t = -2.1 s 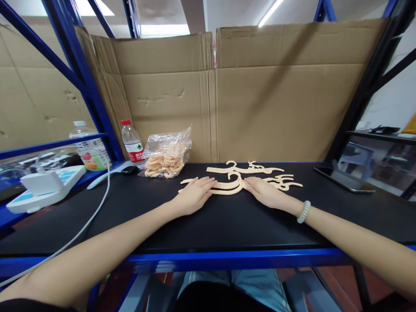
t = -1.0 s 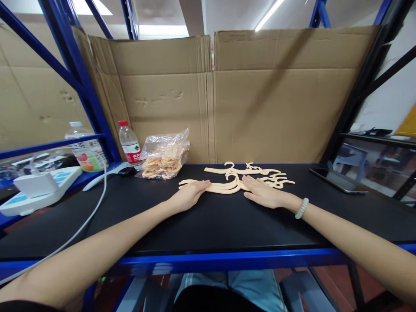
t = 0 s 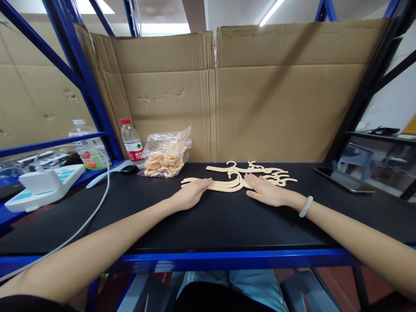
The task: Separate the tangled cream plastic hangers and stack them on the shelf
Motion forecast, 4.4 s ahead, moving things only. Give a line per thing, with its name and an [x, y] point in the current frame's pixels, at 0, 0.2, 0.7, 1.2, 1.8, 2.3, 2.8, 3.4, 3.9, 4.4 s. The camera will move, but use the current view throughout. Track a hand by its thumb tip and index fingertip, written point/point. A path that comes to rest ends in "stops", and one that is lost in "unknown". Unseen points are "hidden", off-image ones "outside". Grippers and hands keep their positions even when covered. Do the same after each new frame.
small cream hanger end piece: [258, 166] [258, 166] [258, 166] [258, 166] [258, 166] [258, 166] [257, 163] [257, 160] [250, 153] [218, 181]
left hand: [207, 188]/[214, 182] [207, 187]/[214, 182] [208, 187]/[215, 181] [217, 198]/[232, 191] [222, 212]/[231, 202] [222, 213]/[232, 206] [221, 212]/[231, 206] [221, 213]/[232, 207] [221, 208]/[231, 200] [221, 185]/[217, 187]
right hand: [245, 193]/[242, 177] [245, 193]/[242, 177] [245, 192]/[242, 176] [249, 181]/[244, 167] [271, 161]/[265, 161] [271, 157]/[267, 159] unknown

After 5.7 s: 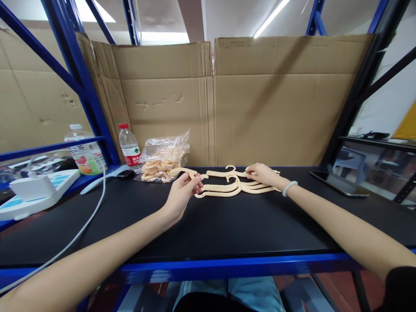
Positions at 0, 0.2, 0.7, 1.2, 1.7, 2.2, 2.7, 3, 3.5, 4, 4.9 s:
cream plastic hanger: [235, 173] [235, 174] [238, 170] [247, 162] [249, 171] [254, 173] [255, 174] [255, 175] [255, 176] [255, 179] [254, 168]
small cream hanger end piece: [190, 173] [191, 174] [189, 175] [191, 175] [188, 172] [200, 168] [195, 176] [195, 178] [198, 181] [195, 180] [194, 181]
left hand: [204, 177]/[200, 179] [203, 177]/[200, 178] [204, 177]/[200, 178] [204, 182]/[202, 183] [199, 181]/[196, 180] [207, 183]/[202, 181] [210, 185]/[206, 185] [210, 185]/[207, 187] [211, 190]/[206, 191] [211, 193]/[203, 191] [212, 190]/[204, 190]
right hand: [249, 175]/[247, 176] [247, 175]/[247, 176] [248, 170]/[248, 172] [254, 167]/[256, 171] [249, 184]/[245, 179] [247, 178]/[247, 182] [249, 178]/[248, 181] [249, 179]/[246, 181] [249, 180]/[246, 182] [248, 183]/[245, 183] [249, 171]/[252, 169]

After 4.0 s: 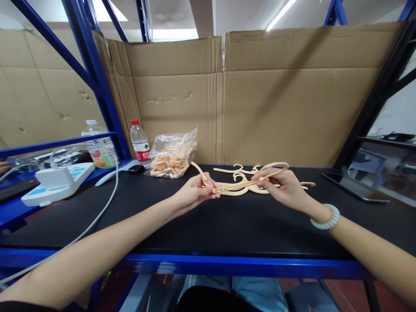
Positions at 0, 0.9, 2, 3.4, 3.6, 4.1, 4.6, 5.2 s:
cream plastic hanger: [266, 178] [265, 167] [250, 188] stops
small cream hanger end piece: [203, 176] [202, 177] [201, 190] stops
left hand: [219, 190]/[210, 187] [219, 187]/[212, 186] [233, 229]/[241, 209] [230, 221]/[237, 201] [230, 221]/[237, 202] stops
right hand: [257, 181]/[253, 182] [259, 169]/[262, 167] [249, 187]/[246, 177] [243, 184]/[241, 171] [254, 162]/[250, 158] [249, 169]/[253, 166] [251, 167]/[255, 168] [247, 160]/[251, 164]

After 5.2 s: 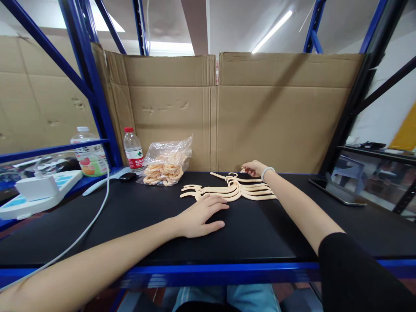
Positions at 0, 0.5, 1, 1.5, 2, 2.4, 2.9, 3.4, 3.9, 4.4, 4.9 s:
cream plastic hanger: [236, 179] [236, 179] [235, 178] [236, 169] [243, 176] [251, 171] [252, 176] [253, 179] [253, 181] [249, 184] [248, 179]
small cream hanger end piece: [245, 168] [216, 191] [199, 178] [192, 178] [192, 179] [194, 180] [197, 179] [199, 179] [200, 181] [196, 180] [188, 183]
left hand: [223, 225]/[231, 211] [220, 197]/[219, 198] [210, 185]/[206, 189] [207, 187]/[203, 183] [206, 184]/[201, 182] [207, 185]/[203, 186] [209, 186]/[203, 189] [209, 188]/[203, 190] [209, 194]/[201, 196] [209, 194]/[200, 191] [208, 190]/[199, 191]
right hand: [240, 167]/[243, 171] [212, 185]/[215, 188] [242, 181]/[241, 181] [246, 173]/[244, 174] [250, 182]/[248, 183] [249, 177]/[254, 186] [250, 179]/[250, 187] [251, 183]/[257, 195] [249, 186]/[251, 195] [246, 188]/[243, 194] [244, 182]/[241, 183]

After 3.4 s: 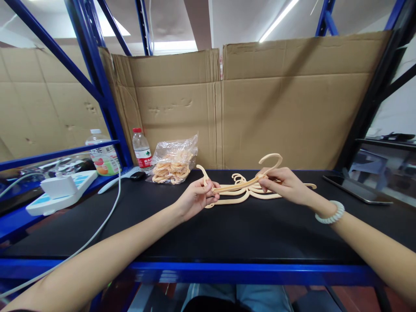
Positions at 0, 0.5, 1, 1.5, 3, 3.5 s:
cream plastic hanger: [263, 176] [262, 178] [259, 181] [258, 175] [254, 195] [253, 195]
small cream hanger end piece: [205, 177] [206, 179] [202, 178] [194, 181] [202, 203] [201, 201]
left hand: [216, 186]/[210, 187] [216, 192]/[209, 193] [216, 192]/[207, 189] [215, 188]/[206, 188] [238, 246]/[252, 229] [236, 242]/[248, 222]
right hand: [260, 180]/[266, 193] [257, 183]/[260, 193] [255, 186]/[252, 192] [253, 179]/[249, 180] [253, 198]/[255, 190] [241, 201]/[243, 183]

